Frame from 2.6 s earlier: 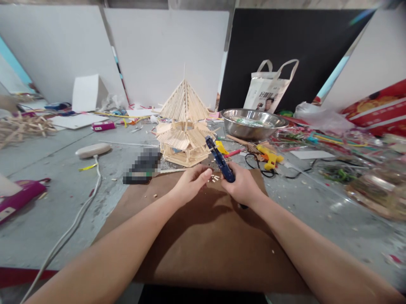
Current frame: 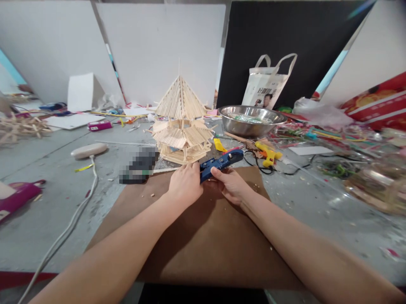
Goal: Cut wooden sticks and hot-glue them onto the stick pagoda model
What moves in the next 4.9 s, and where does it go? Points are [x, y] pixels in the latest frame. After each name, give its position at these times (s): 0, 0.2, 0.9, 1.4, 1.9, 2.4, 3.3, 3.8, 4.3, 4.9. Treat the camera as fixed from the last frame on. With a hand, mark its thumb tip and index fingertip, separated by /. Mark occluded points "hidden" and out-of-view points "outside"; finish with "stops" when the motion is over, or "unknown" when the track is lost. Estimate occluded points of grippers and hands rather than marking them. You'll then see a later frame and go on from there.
blue ratchet cutter: [213, 166] [212, 166] [207, 176] [207, 178] [207, 177] [208, 174] [196, 167] [196, 167] [196, 164] [209, 164]
left hand: [199, 181]/[198, 171] [202, 179]/[198, 171] [199, 183]/[194, 178] [215, 181]/[194, 181] [215, 181]/[195, 181] [211, 175]/[189, 176] [201, 171]/[183, 162] [198, 177]/[190, 172] [196, 173]/[191, 172] [208, 174]/[205, 169]
right hand: [212, 168]/[210, 167] [210, 168]/[209, 167] [214, 165]/[215, 167] [212, 169]/[217, 173] [212, 169]/[216, 174] [240, 151]/[228, 159] [225, 177]/[225, 179] [221, 173]/[219, 173] [223, 166]/[222, 165] [219, 168]/[222, 163]

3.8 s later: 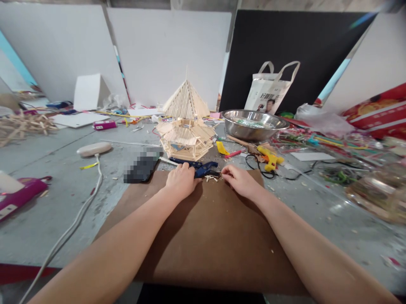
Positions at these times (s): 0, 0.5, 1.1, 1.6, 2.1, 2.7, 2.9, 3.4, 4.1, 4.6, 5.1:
blue ratchet cutter: [199, 169] [199, 167] [213, 167] [214, 171] [211, 171] [207, 166] [208, 168] [207, 167] [207, 168] [206, 165] [198, 169]
small wooden stick piece: hidden [228, 168] hidden hidden hidden [226, 167] [226, 167] [228, 159] [229, 160] [226, 163] [223, 167]
left hand: [201, 179]/[193, 174] [199, 175]/[194, 174] [212, 176]/[209, 172] [217, 190]/[211, 173] [207, 185]/[209, 159] [202, 179]/[202, 154] [203, 181]/[204, 156] [201, 179]/[200, 156] [202, 181]/[203, 159] [206, 178]/[201, 153] [203, 179]/[195, 162]
right hand: [224, 176]/[222, 176] [225, 169]/[225, 168] [223, 171]/[226, 167] [223, 169]/[226, 167] [223, 169]/[225, 166] [229, 163]/[229, 159] [229, 163]/[229, 157] [230, 162]/[233, 160] [228, 163]/[231, 158] [227, 164]/[228, 160] [224, 165]/[225, 165]

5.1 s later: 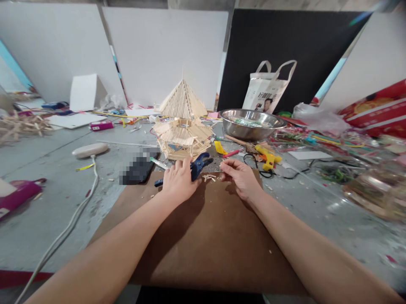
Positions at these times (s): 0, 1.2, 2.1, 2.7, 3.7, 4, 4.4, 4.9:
blue ratchet cutter: [195, 169] [193, 184] [197, 186] [198, 186] [200, 191] [201, 192] [204, 185] [205, 174]
left hand: [200, 179]/[192, 162] [199, 171]/[197, 174] [191, 171]/[188, 173] [188, 169]/[186, 171] [189, 171]/[185, 173] [190, 171]/[187, 173] [189, 168]/[188, 172] [196, 164]/[195, 169]
right hand: [221, 165]/[222, 165] [211, 174]/[213, 180] [207, 188]/[206, 190] [207, 189]/[205, 189] [201, 188]/[207, 193] [196, 197]/[208, 199] [208, 190]/[210, 192] [213, 179]/[214, 176]

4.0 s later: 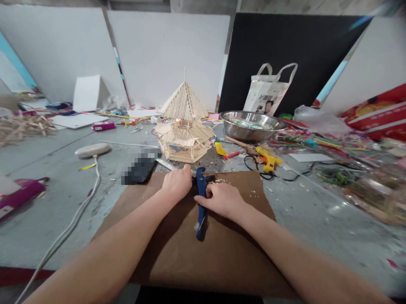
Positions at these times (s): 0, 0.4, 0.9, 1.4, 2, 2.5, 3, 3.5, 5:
blue ratchet cutter: [201, 193] [205, 186] [206, 175] [213, 173] [213, 173] [215, 169] [214, 172] [213, 170] [213, 169]
small wooden stick piece: hidden hidden hidden [203, 164] [202, 162] [182, 137] [182, 76] [185, 77] [186, 72]
left hand: [190, 172]/[187, 174] [190, 169]/[189, 172] [196, 165]/[196, 170] [204, 167]/[204, 168] [202, 164]/[204, 165] [185, 138]/[186, 138] [183, 74]/[181, 77] [188, 75]/[186, 78] [191, 70]/[188, 76]
right hand: [197, 198]/[209, 200] [209, 191]/[210, 193] [213, 180]/[214, 177] [212, 179]/[209, 178] [213, 185]/[203, 169] [217, 181]/[210, 171] [217, 181]/[208, 174] stops

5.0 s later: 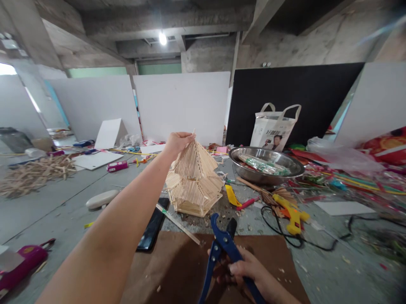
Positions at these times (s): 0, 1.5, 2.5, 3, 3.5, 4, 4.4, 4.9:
blue ratchet cutter: [225, 247] [225, 244] [223, 242] [223, 241] [227, 242] [272, 213] [257, 220] [253, 228]
small wooden stick piece: [193, 135] [194, 134] [194, 135] [194, 135] [185, 127] [198, 155] [200, 164] [204, 169]
left hand: [198, 135]/[195, 137] [197, 136]/[196, 137] [197, 136]/[196, 137] [197, 136]/[196, 137] [188, 127]/[187, 127] [199, 159]/[200, 158] [200, 166]/[201, 167] [204, 170]/[204, 170]
right hand: [233, 270]/[218, 252] [233, 270]/[217, 252] [233, 269]/[216, 249] [232, 270]/[215, 251] [234, 265]/[218, 241] [267, 219]/[263, 215] [268, 229]/[255, 208] [251, 233]/[248, 220]

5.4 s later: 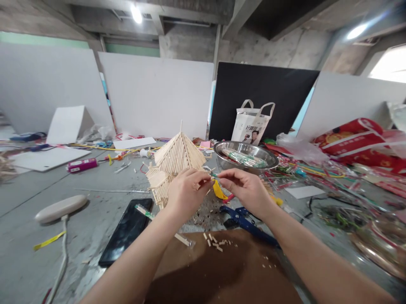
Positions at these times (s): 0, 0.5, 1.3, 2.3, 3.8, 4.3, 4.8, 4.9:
small wooden stick piece: [213, 178] [214, 181] [190, 164] [189, 159] [191, 164] stops
yellow hot glue gun: [274, 199] [274, 199] [270, 199] [258, 162] [239, 170] stops
left hand: [212, 181]/[211, 181] [214, 185]/[216, 185] [191, 166]/[193, 169] [189, 160]/[192, 163] [191, 163]/[195, 168] stops
right hand: [220, 181]/[218, 178] [216, 182]/[214, 185] [266, 200]/[276, 212] [244, 173]/[240, 170] [231, 179]/[231, 183] stops

